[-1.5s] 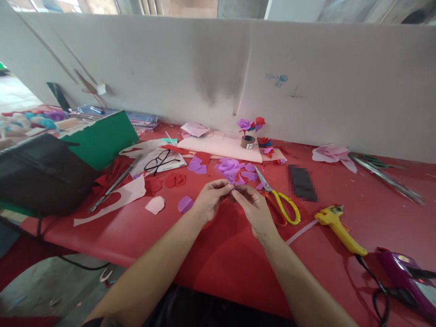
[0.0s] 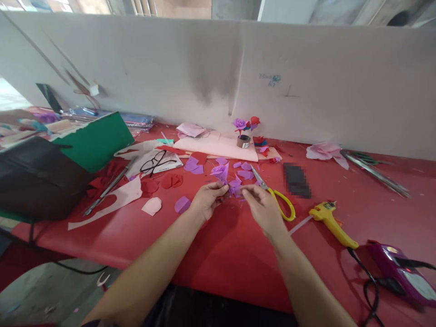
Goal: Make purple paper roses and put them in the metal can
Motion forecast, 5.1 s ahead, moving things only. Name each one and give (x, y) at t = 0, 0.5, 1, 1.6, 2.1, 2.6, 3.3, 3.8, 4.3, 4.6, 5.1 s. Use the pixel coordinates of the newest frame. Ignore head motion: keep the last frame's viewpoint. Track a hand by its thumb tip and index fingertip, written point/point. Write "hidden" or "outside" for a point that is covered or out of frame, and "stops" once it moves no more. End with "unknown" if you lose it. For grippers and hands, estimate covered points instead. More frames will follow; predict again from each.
purple paper rose: (221, 174) (220, 176) (222, 178) (224, 182) (225, 182) (225, 181) (225, 180) (225, 179) (222, 173) (218, 169) (220, 169)
yellow hot glue gun: (330, 221) (327, 216) (321, 213) (267, 220) (266, 219) (264, 217) (267, 220) (273, 223) (326, 222) (322, 223) (324, 230)
right hand: (244, 190)/(240, 190) (327, 226)/(328, 217) (299, 217)/(298, 216) (261, 224)/(260, 229) (261, 221)/(259, 229) (259, 218)/(257, 228) (259, 223)/(260, 233) (265, 226)/(267, 238) (314, 227)/(325, 234) (317, 228)/(325, 226) (227, 199)/(226, 191)

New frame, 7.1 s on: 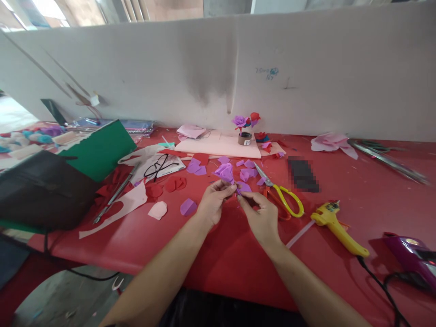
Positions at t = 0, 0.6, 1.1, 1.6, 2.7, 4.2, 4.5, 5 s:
purple paper rose: (225, 174) (231, 170) (232, 172) (233, 172) (237, 171) (234, 173) (237, 172) (241, 173)
left hand: (238, 188)/(232, 187) (240, 186)/(242, 190) (242, 192)/(234, 196) (241, 192)/(237, 195) (243, 194)/(238, 192) (241, 193)/(235, 194) (242, 194)/(236, 193) (243, 191)/(242, 195)
right hand: (241, 197)/(239, 193) (240, 196)/(236, 196) (237, 198)/(232, 200) (236, 199)/(233, 202) (235, 199)/(232, 203) (233, 201)/(232, 204) (235, 201)/(232, 203) (247, 193)/(246, 190)

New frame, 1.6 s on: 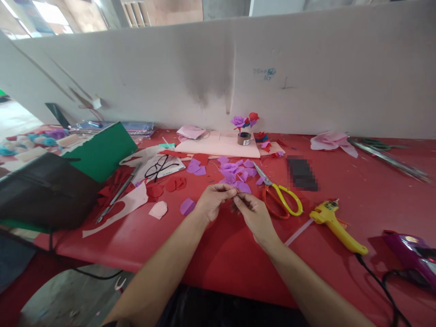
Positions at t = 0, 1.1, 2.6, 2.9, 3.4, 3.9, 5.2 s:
purple paper rose: (232, 172) (236, 170) (232, 173) (235, 171) (239, 172) (246, 177) (245, 178)
left hand: (239, 191)/(235, 194) (240, 193)/(236, 191) (239, 192)/(233, 192) (240, 192)/(234, 192) (240, 189)/(240, 194) (246, 194)/(246, 198) (240, 189)/(237, 193)
right hand: (234, 197)/(231, 201) (234, 197)/(231, 202) (232, 200)/(230, 202) (234, 200)/(230, 202) (245, 192)/(244, 188) (247, 192)/(247, 191) (242, 194)/(246, 194)

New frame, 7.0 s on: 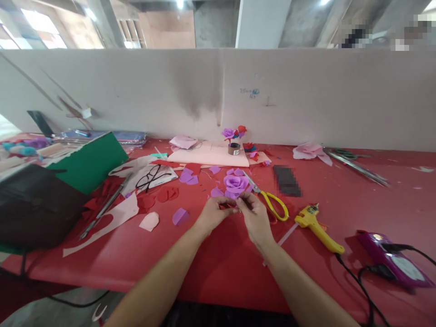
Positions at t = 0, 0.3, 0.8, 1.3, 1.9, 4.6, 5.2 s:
purple paper rose: (236, 185) (241, 192) (294, 152) (252, 127) (240, 138) (239, 134) (235, 134)
left hand: (237, 210)/(238, 206) (232, 206)/(236, 208) (231, 204)/(236, 206) (236, 205)/(243, 212) (235, 201)/(241, 207) stops
right hand: (238, 199)/(238, 198) (238, 201)/(237, 194) (272, 166)/(271, 167) (244, 136)/(244, 137) (237, 145)/(239, 148) (238, 148)/(238, 148) (239, 156)/(239, 152)

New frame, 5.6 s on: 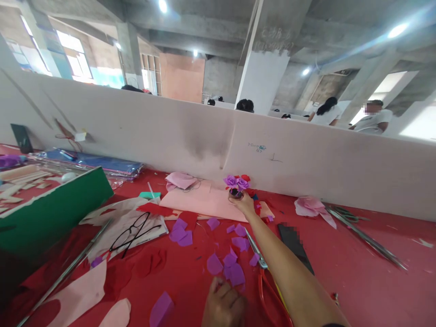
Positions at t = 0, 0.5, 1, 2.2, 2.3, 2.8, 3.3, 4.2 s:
left hand: (243, 294)/(242, 307) (244, 292)/(243, 304) (246, 299)/(246, 311) (217, 284)/(227, 279) (217, 275)/(225, 273) (192, 265)/(200, 256) (200, 272)/(199, 249) (155, 261)/(164, 248)
right hand: (232, 199)/(237, 195) (231, 200)/(238, 195) (238, 200)/(242, 197) (260, 281)/(250, 273) (258, 284)/(248, 280) (244, 281)/(243, 266) (244, 288)/(240, 264) (264, 280)/(263, 266)

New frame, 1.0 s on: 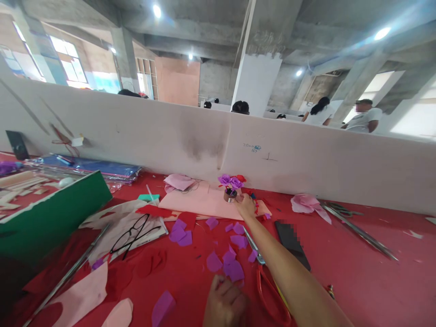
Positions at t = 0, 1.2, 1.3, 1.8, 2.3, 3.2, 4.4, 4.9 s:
left hand: (244, 293)/(245, 304) (216, 280)/(226, 275) (216, 271)/(224, 270) (192, 264)/(199, 255) (199, 270)/(198, 248) (156, 261)/(164, 248) (191, 269)/(203, 266) (185, 264)/(194, 259)
right hand: (235, 199)/(239, 196) (258, 276)/(248, 269) (256, 278)/(246, 275) (243, 277)/(242, 262) (243, 283)/(239, 261) (263, 276)/(261, 262) (263, 279)/(260, 267) (265, 272)/(266, 259)

